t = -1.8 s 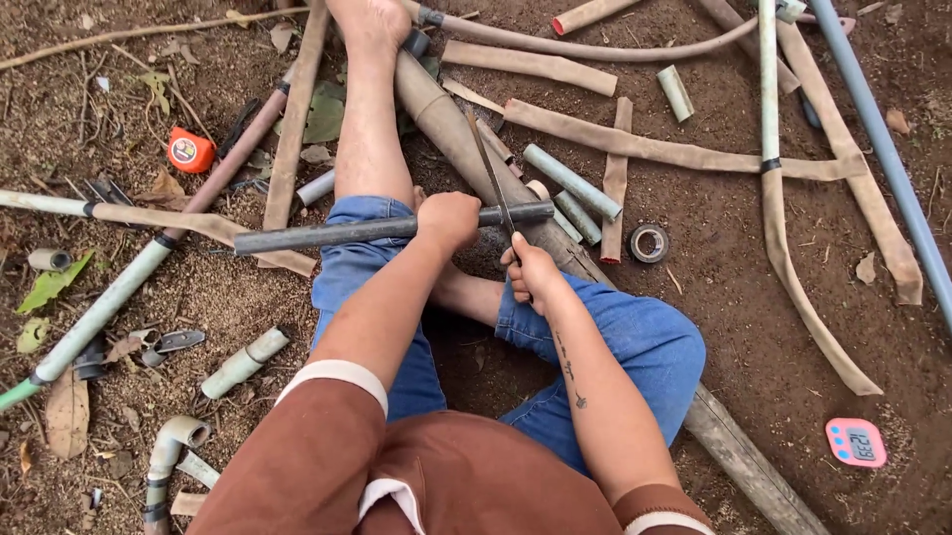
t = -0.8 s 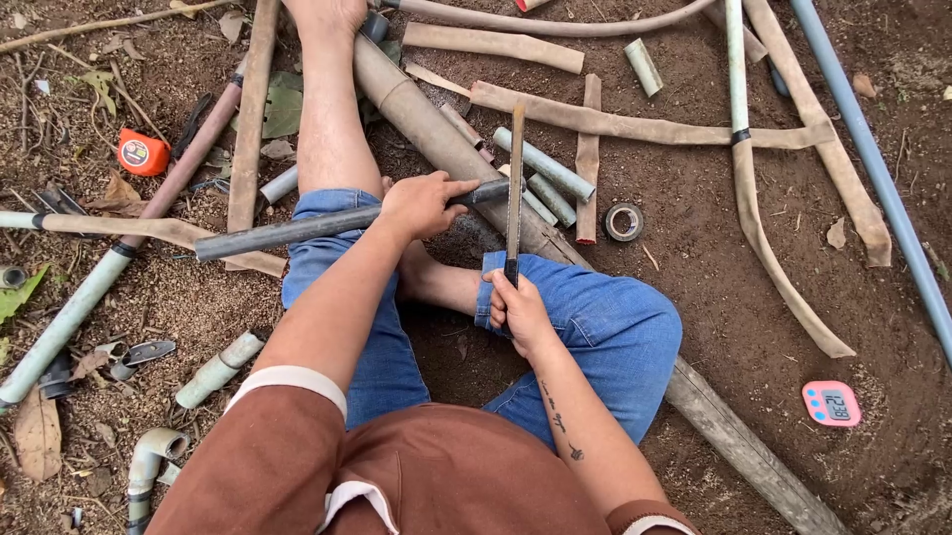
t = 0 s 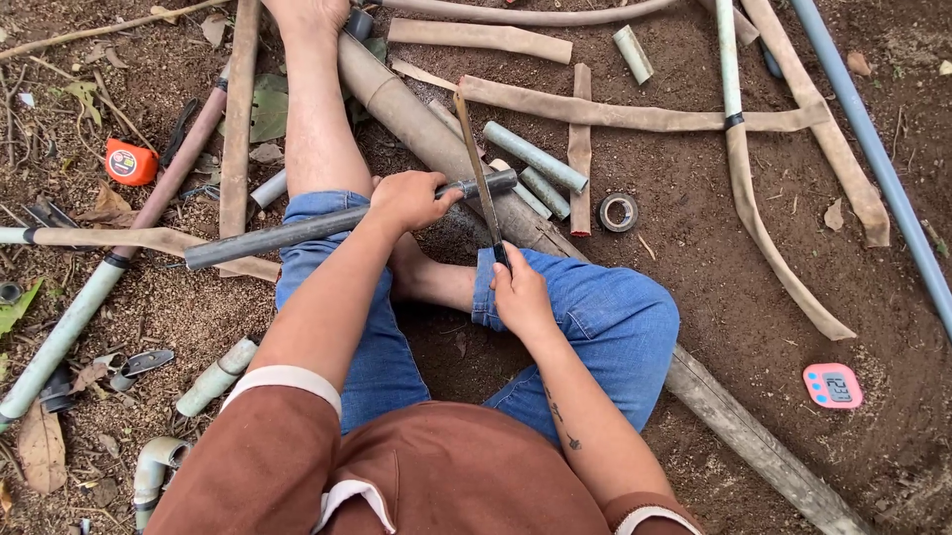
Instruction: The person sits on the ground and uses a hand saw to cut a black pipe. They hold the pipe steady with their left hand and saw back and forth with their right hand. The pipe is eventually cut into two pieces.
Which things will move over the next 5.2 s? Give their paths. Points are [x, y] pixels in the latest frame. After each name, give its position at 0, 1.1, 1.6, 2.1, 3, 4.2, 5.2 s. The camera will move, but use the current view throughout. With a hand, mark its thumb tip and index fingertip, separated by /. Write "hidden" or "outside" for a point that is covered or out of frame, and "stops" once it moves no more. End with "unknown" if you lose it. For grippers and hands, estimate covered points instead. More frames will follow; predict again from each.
long black pipe: [353, 218] [362, 215] [358, 212] [357, 212] [368, 192] [360, 212] [358, 213]
hand saw with black handle: [480, 180] [490, 189] [472, 172] [459, 162] [463, 164] [478, 191] [471, 156]
left hand: [454, 193]/[443, 191] [431, 211]/[414, 194] [426, 212]/[408, 198] [405, 207]/[402, 202] [403, 192]/[401, 190] outside [446, 200]/[442, 208]
right hand: [502, 266]/[499, 245] [508, 238]/[502, 215] [500, 255]/[497, 212] [492, 243]/[484, 200] [496, 258]/[494, 211] [499, 270]/[503, 245] [497, 229]/[503, 227]

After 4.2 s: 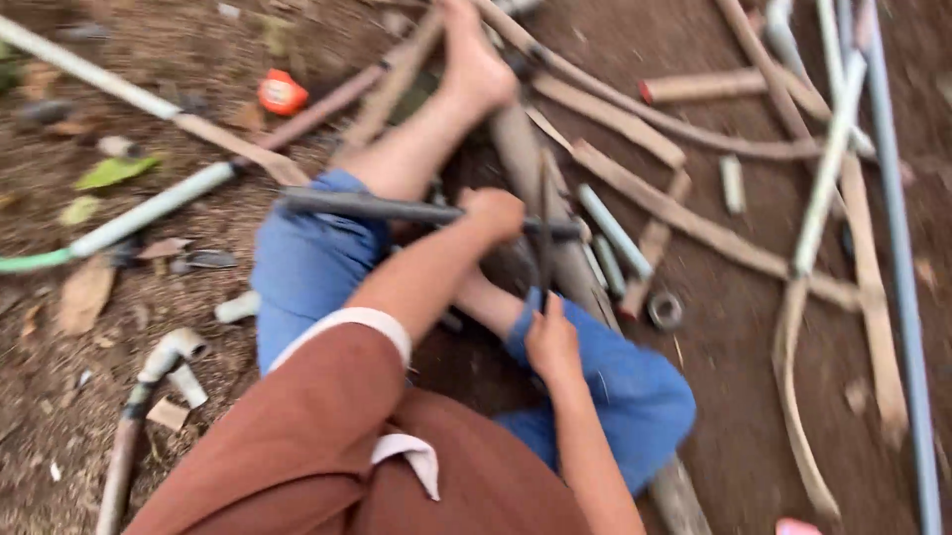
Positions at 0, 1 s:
hand saw with black handle: [544, 238] [549, 207]
left hand: [451, 22]/[461, 8] [513, 235]/[506, 241]
right hand: [536, 314]/[547, 294] [548, 277]/[552, 278]

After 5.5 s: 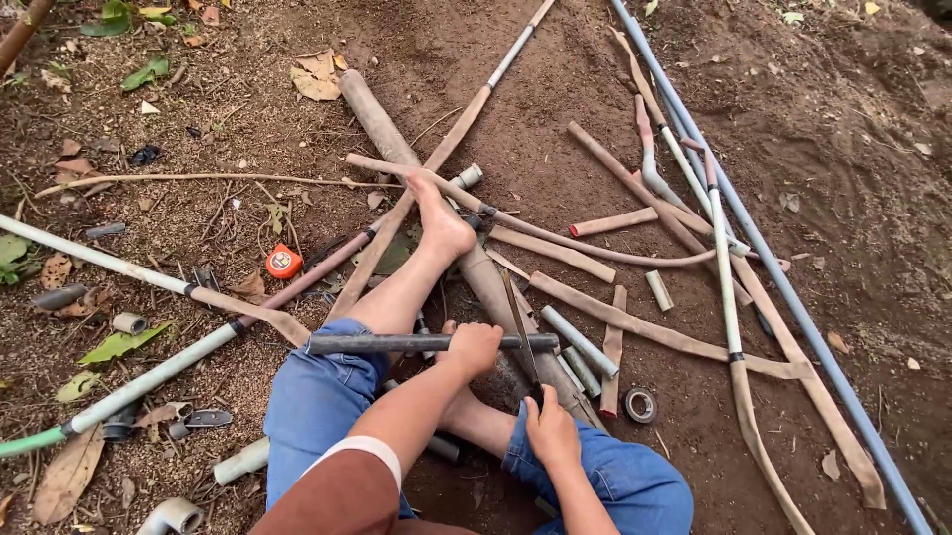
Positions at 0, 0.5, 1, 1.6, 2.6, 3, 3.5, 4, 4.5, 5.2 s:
long black pipe: [433, 343] [432, 342] [422, 348] [404, 364] [407, 362] [404, 360] [407, 361] [431, 362] [436, 346] [444, 351]
hand saw with black handle: [522, 337] [524, 339] [522, 371] [511, 371] [518, 378] [519, 377] [520, 381] [532, 382] [531, 377] [540, 375]
left hand: [488, 348]/[487, 340] [482, 349]/[482, 347] [473, 353]/[469, 356] [467, 360]/[464, 367] [466, 365]/[463, 368] [470, 359]/[470, 352] [471, 378]/[484, 347] [423, 374]/[414, 352] [400, 349]/[398, 337] [382, 357]/[372, 332]
right hand: [530, 401]/[546, 388] [520, 409]/[545, 392] [529, 435]/[542, 430] [528, 438]/[532, 444] [534, 456]/[539, 462] [523, 461]/[539, 459] [523, 460]/[541, 458] [539, 451]/[552, 457] [540, 438]/[550, 445] [550, 434]/[559, 433]

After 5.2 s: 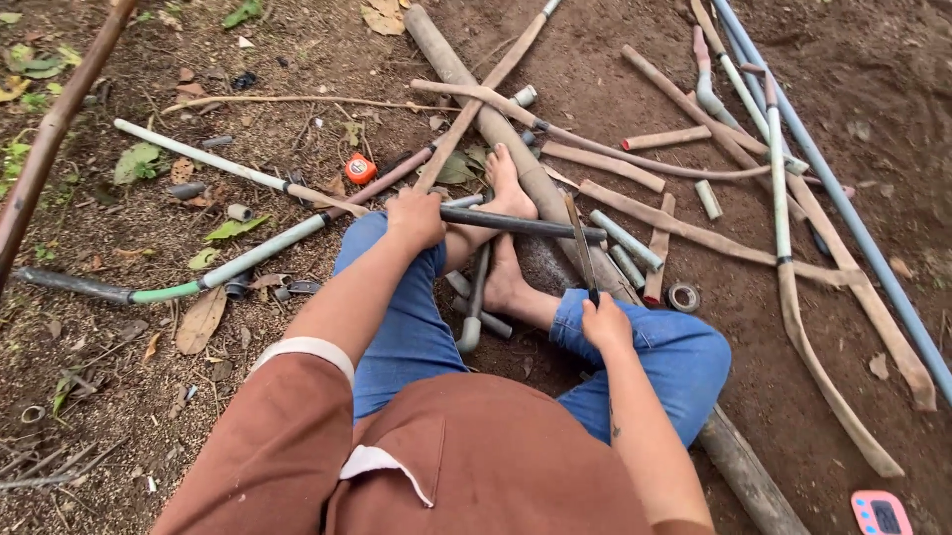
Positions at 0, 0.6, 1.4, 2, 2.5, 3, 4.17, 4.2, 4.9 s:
long black pipe: [495, 221] [484, 219] [471, 213] [464, 204] [467, 215] [447, 221] [421, 238] stops
hand saw with black handle: [582, 250] [570, 236] [560, 232] [553, 216] [559, 229] [543, 240] [522, 223] stops
left hand: [440, 222]/[430, 203] [422, 224]/[409, 201] [425, 216]/[406, 195] [431, 214]/[405, 191] [460, 225]/[442, 213] [483, 234]/[469, 227] [488, 232]/[485, 238] stops
right hand: [589, 299]/[596, 304] [579, 273]/[597, 268] [574, 278]/[590, 259] [563, 257]/[580, 240] [569, 285]/[580, 264] [557, 304]/[561, 290] [542, 281]/[554, 265] [540, 279]/[551, 267] [538, 274]/[544, 270]

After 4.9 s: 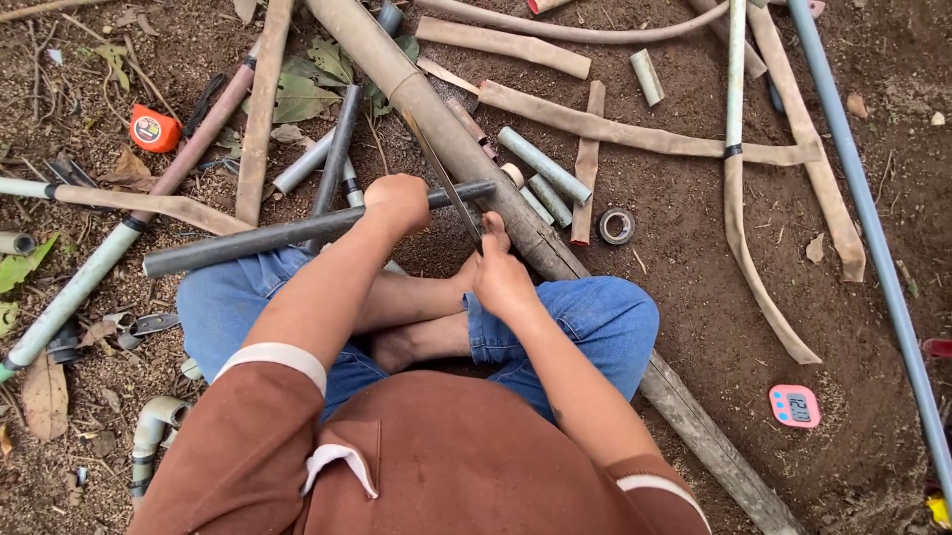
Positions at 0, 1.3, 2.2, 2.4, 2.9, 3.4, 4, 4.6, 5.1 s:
long black pipe: [323, 226] [332, 231] [329, 238] [331, 234] [332, 237] [328, 237] [335, 239] [330, 236] [340, 212]
hand saw with black handle: [446, 183] [460, 190] [447, 182] [457, 189] [458, 197] [458, 202] [461, 197] [460, 190] [462, 176]
left hand: [411, 210]/[412, 214] [418, 202]/[420, 212] [412, 205]/[415, 219] [415, 204]/[417, 216] [415, 205]/[419, 216] [409, 208]/[414, 217] [413, 211]/[414, 214] [420, 205]/[413, 208] [416, 179]/[412, 187]
right hand: [480, 257]/[488, 244] [493, 271]/[497, 247] [482, 257]/[487, 239] [488, 269]/[492, 254] [494, 276]/[498, 264] [489, 279]/[493, 267] [499, 269]/[505, 222] [499, 270]/[500, 241] [494, 251]/[499, 242]

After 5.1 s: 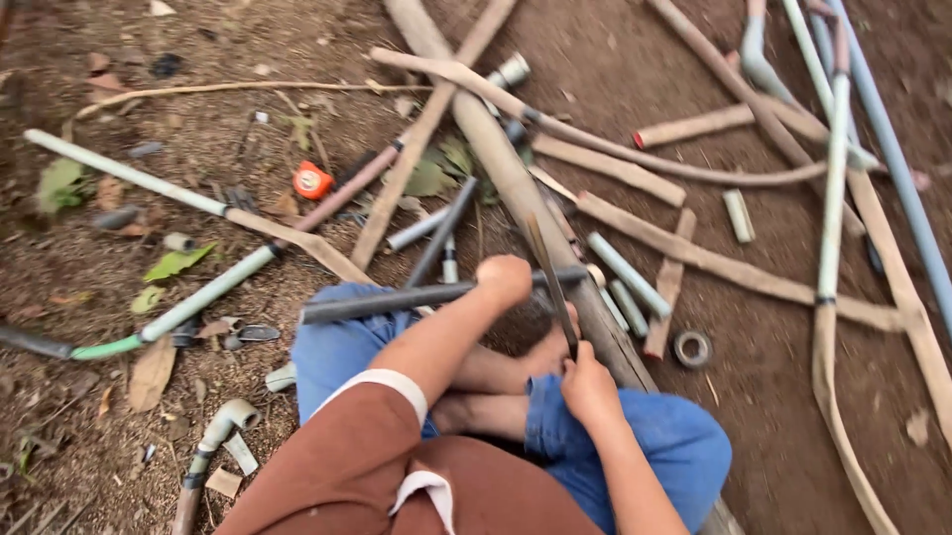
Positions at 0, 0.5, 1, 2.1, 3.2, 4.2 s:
long black pipe: [445, 294] [462, 283] [454, 289] [449, 290] [436, 299] [424, 302]
hand saw with black handle: [555, 288] [565, 292] [562, 292] [559, 286] [549, 293] [537, 271]
right hand: [570, 362]/[576, 356] [573, 368]/[582, 363] [572, 369]/[581, 363] [573, 365]/[583, 361] [566, 364]/[574, 348] [553, 349]/[565, 318]

